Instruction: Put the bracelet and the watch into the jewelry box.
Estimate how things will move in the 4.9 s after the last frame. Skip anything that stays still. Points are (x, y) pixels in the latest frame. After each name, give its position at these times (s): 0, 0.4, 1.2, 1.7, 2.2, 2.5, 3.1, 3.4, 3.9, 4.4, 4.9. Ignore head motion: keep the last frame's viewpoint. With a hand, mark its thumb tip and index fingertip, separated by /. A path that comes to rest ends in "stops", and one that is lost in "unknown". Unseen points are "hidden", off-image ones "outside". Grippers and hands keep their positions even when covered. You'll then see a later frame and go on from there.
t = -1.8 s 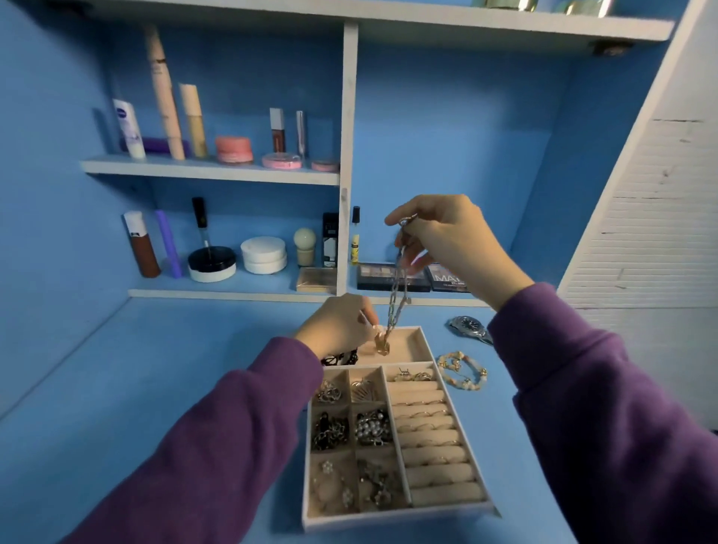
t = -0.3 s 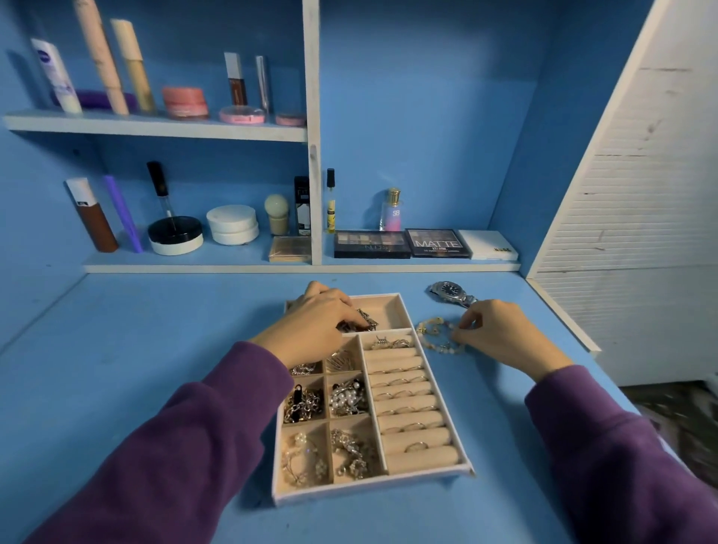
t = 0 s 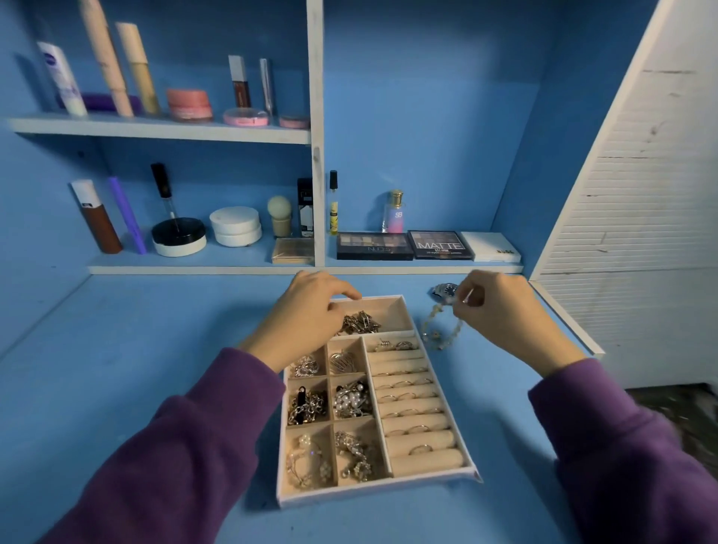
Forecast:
pale beaded bracelet: (442, 324) (352, 287) (310, 323) (318, 323) stops
silver wristwatch: (445, 293) (445, 293) (445, 293) (444, 290) (454, 276) (375, 250) (320, 301) (273, 311) (334, 321) (336, 321) (336, 330)
left hand: (331, 297)/(362, 291) (278, 303)/(298, 285) (275, 302)/(294, 284) (280, 302)/(298, 282) (284, 297)/(306, 272) (346, 318)/(358, 274) (311, 264)/(307, 299) (271, 244)/(263, 286) (331, 289)/(338, 302) (337, 301)/(349, 302) (328, 293)/(343, 275)
right hand: (454, 303)/(458, 304) (369, 260)/(370, 260) (339, 312)/(333, 310) (434, 298)/(436, 270) (444, 281)/(447, 261) (378, 238)/(380, 217) (343, 293)/(331, 319) (301, 291)/(297, 334) (376, 260)/(369, 283) (352, 283)/(363, 301) (338, 319)/(330, 296)

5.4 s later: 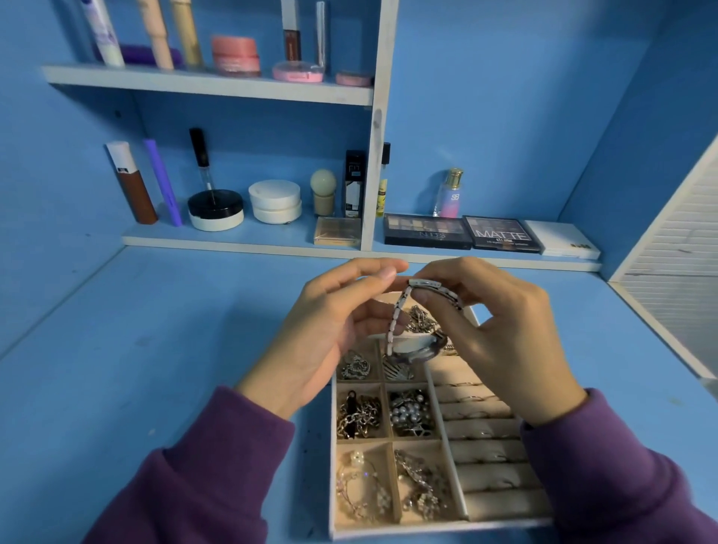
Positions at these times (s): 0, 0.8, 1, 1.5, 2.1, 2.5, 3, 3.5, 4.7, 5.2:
silver wristwatch: (418, 337) (443, 322) (406, 312) (424, 292) (441, 305) (440, 313) (442, 312) (350, 324) stops
jewelry box with compartments: (427, 404) (427, 404) (427, 404) (427, 404) (427, 404) (427, 404) (427, 404) (428, 375) stops
left hand: (397, 279)/(418, 267) (425, 317)/(425, 270) (390, 279)/(392, 257) (384, 283)/(388, 262) (427, 284)/(428, 284) (429, 288)/(426, 284) (405, 279)/(408, 295) (347, 290)/(360, 278) (313, 345)/(320, 309) (316, 341)/(319, 305)
right hand: (417, 290)/(416, 280) (434, 278)/(440, 274) (417, 299)/(407, 297) (423, 307)/(415, 282) (457, 302)/(449, 292) (464, 303)/(451, 301) (478, 299)/(457, 301) (522, 290)/(505, 288) (529, 336)/(510, 302) (532, 340)/(511, 310)

